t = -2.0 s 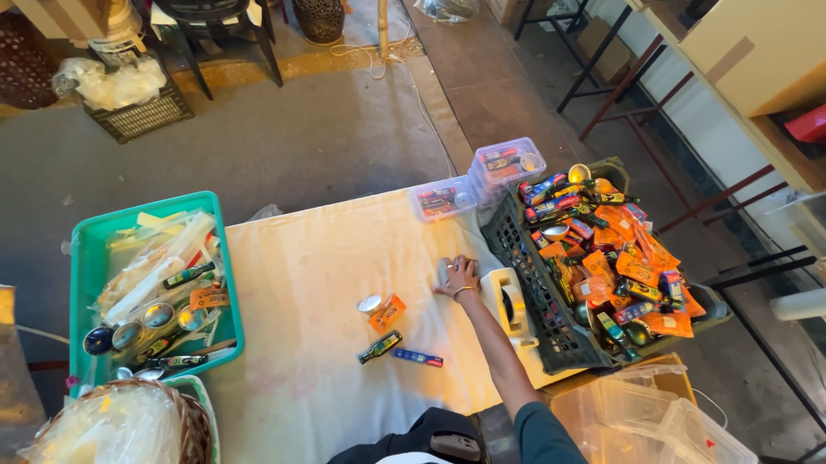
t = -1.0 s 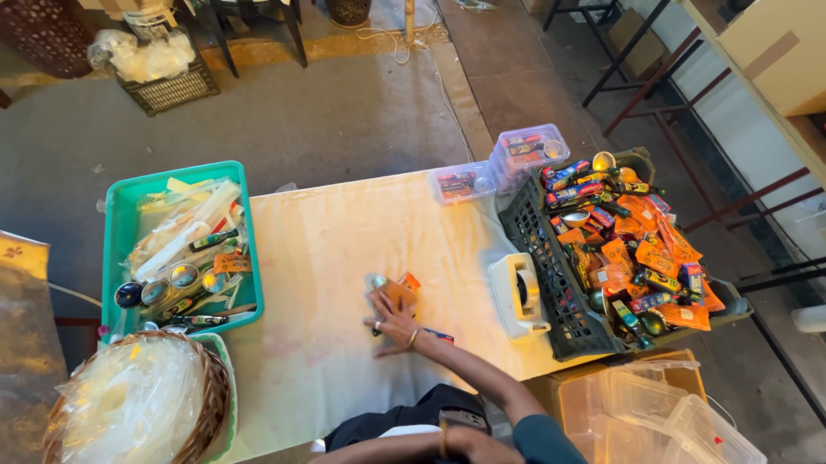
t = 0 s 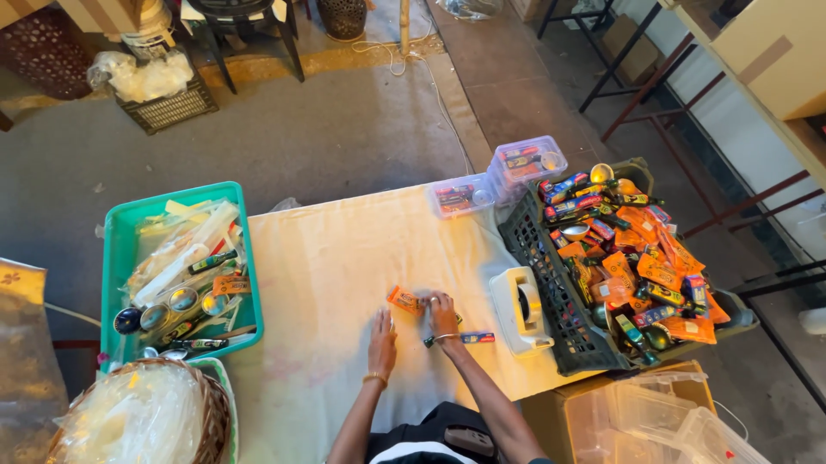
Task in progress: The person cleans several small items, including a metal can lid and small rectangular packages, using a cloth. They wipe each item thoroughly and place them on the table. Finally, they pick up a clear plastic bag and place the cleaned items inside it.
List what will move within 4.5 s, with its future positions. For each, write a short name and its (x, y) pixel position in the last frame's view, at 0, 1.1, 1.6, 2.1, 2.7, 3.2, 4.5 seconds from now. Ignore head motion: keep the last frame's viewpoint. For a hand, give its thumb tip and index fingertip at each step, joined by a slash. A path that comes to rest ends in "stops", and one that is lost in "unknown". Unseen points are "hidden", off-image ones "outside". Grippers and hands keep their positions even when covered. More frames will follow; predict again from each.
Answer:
small brownish cloth: (427, 298) (369, 308) (358, 320) (390, 296) (368, 314) (363, 322) (379, 295)
left hand: (392, 333)/(386, 307) (334, 319)/(362, 301) (329, 314)/(365, 301) (385, 321)/(382, 301) (379, 335)/(379, 325) (376, 338)/(374, 338) (385, 322)/(377, 300)
right hand: (426, 308)/(422, 302) (352, 333)/(345, 320) (354, 342)/(348, 320) (390, 299)/(389, 284) (369, 326)/(366, 305) (365, 321)/(360, 314) (378, 293)/(376, 293)

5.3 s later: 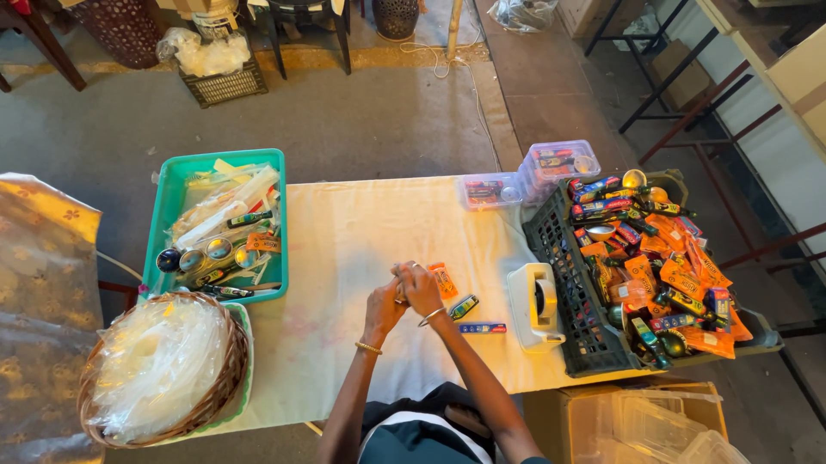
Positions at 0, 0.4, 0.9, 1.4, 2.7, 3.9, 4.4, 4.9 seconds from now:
small brownish cloth: (405, 271) (411, 275) (403, 264) (400, 268) (404, 282) (369, 282) (401, 285) (384, 276)
round metal lid: (400, 295) (402, 273) (396, 292) hidden hidden hidden hidden hidden
left hand: (413, 295)/(405, 279) (398, 273)/(400, 272) (393, 273)/(404, 278) (386, 271)/(394, 268) (396, 281)/(402, 276) (365, 271)/(375, 265) (397, 289)/(403, 277) (389, 281)/(397, 278)
right hand: (403, 264)/(396, 269) (419, 261)/(407, 257) (408, 264)/(402, 256) (404, 271)/(398, 256) (410, 268)/(398, 270) (375, 286)/(373, 265) (412, 270)/(397, 256) (390, 278)/(386, 261)

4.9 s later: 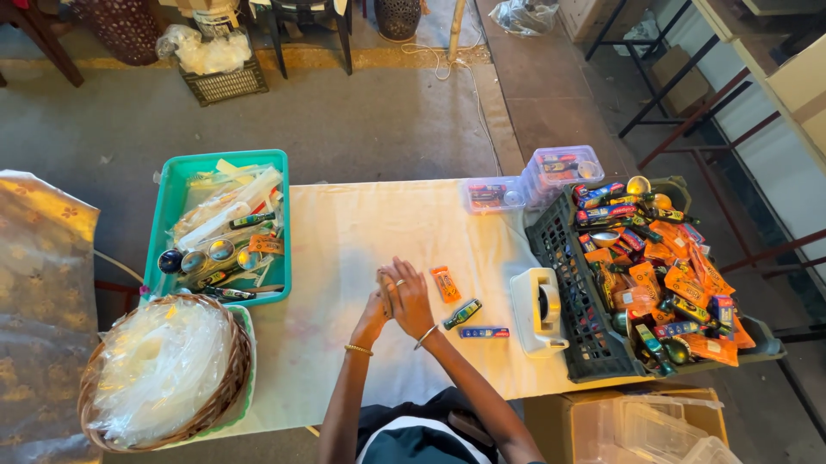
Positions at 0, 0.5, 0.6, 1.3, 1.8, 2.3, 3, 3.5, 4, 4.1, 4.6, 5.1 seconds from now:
small brownish cloth: (386, 280) (392, 279) (394, 278) (405, 279) (396, 286) (379, 270) (404, 272) (386, 274) (407, 271) (390, 270) (385, 267) (382, 274)
left hand: (391, 285)/(399, 282) (396, 282)/(402, 276) (389, 280)/(392, 267) (381, 275)/(389, 269) (372, 270)/(381, 261) (372, 273)/(380, 265) (405, 293)/(404, 271) (396, 287)/(401, 286) (398, 287)/(398, 268) (392, 282)/(388, 267) (391, 276)/(397, 267) (386, 282)/(395, 279)
right hand: (392, 282)/(388, 264) (398, 281)/(395, 266) (396, 281)/(393, 265) (411, 278)/(402, 259) (400, 284)/(395, 266) (386, 288)/(381, 267) (420, 267)/(403, 258) (395, 284)/(384, 277) (414, 274)/(405, 263) (397, 281)/(392, 264) (399, 277)/(396, 260) (393, 278)/(385, 267)

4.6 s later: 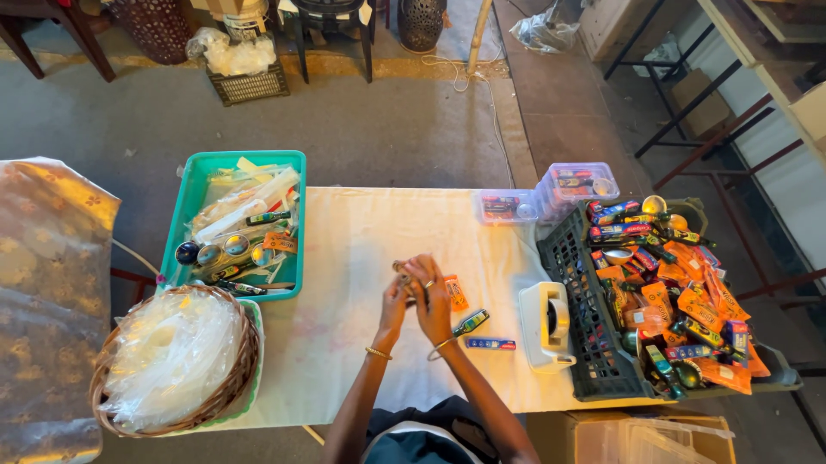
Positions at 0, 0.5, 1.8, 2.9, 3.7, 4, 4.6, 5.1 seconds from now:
small brownish cloth: (403, 269) (399, 276) (386, 284) (410, 279) (408, 273) (415, 275) stops
left hand: (405, 279)/(412, 270) (399, 284)/(408, 282) (390, 287)/(397, 283) (407, 296)/(399, 281) (419, 302)/(416, 286) (420, 304)/(419, 279) (416, 298)/(420, 281) (408, 298)/(414, 295)
right hand: (415, 280)/(414, 263) (409, 280)/(402, 269) (391, 295)/(383, 279) (408, 296)/(408, 269) (416, 286)/(412, 271) (435, 275)/(419, 273) (425, 281)/(421, 270) (417, 287)/(412, 278)

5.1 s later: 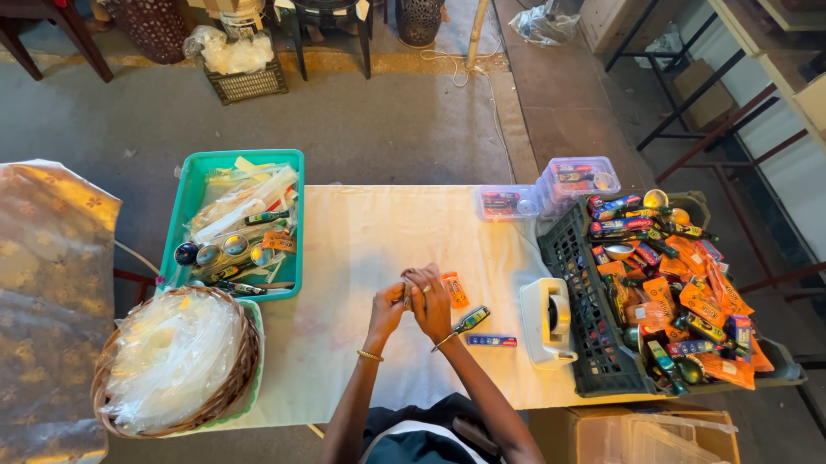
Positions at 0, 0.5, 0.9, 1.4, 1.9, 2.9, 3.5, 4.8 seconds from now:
small brownish cloth: (414, 276) (416, 276) (427, 283) (411, 281) (409, 273) (412, 274) (407, 285) (424, 299)
round metal lid: (405, 294) (412, 290) (421, 301) (405, 283) (404, 285) (395, 292) (406, 276) (380, 303)
left hand: (406, 296)/(413, 293) (402, 287)/(408, 282) (415, 293)/(422, 293) (391, 282)/(404, 282) (399, 290)/(404, 284) (398, 290)/(402, 279) (400, 292)/(400, 268) (385, 310)/(380, 293)
right hand: (414, 285)/(409, 276) (433, 275)/(415, 271) (432, 279)/(419, 279) (419, 281)/(404, 278) (414, 289)/(404, 275) (404, 290)/(402, 267) (412, 282)/(408, 275) (426, 290)/(430, 299)

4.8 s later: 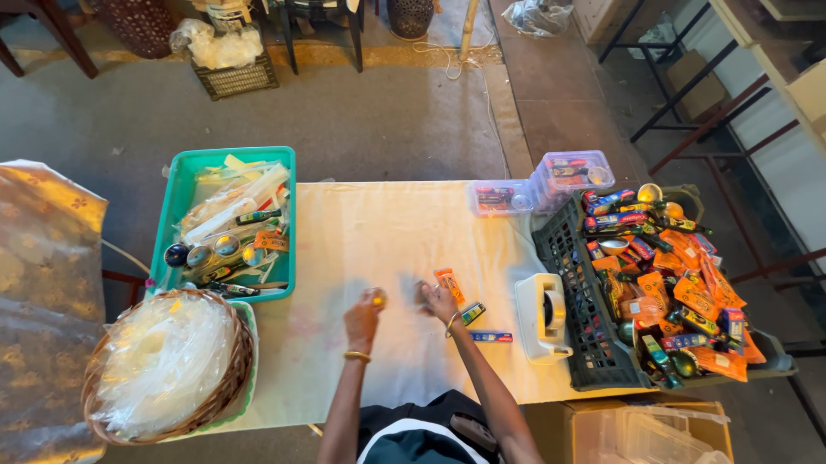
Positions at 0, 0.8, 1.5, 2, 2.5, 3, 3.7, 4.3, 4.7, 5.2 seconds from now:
small brownish cloth: (422, 294) (408, 271) (408, 258) (401, 264) (391, 273) (412, 270) (417, 277) (416, 268) (425, 268) (414, 265)
round metal lid: (377, 299) (348, 300) stops
orange packet: (449, 285) (404, 263) hidden hidden (397, 261) (398, 296) (404, 309) (394, 303) (407, 297) hidden
left hand: (383, 306)/(378, 289) (390, 273)/(405, 273) (391, 264)/(413, 262) (394, 263)/(410, 272) (365, 265)/(393, 262) (377, 270)/(412, 277) (397, 275)/(410, 292) (383, 271)/(402, 277) (407, 286)/(408, 270) (381, 273)/(397, 268)
right hand: (424, 285)/(428, 294) (403, 280)/(411, 259) (407, 277)/(404, 255) (400, 285)/(402, 258) (391, 291)/(388, 271) (413, 277)/(411, 262) (413, 275)/(416, 271) (394, 287)/(405, 262) (423, 274)/(421, 256) (394, 288)/(400, 261)

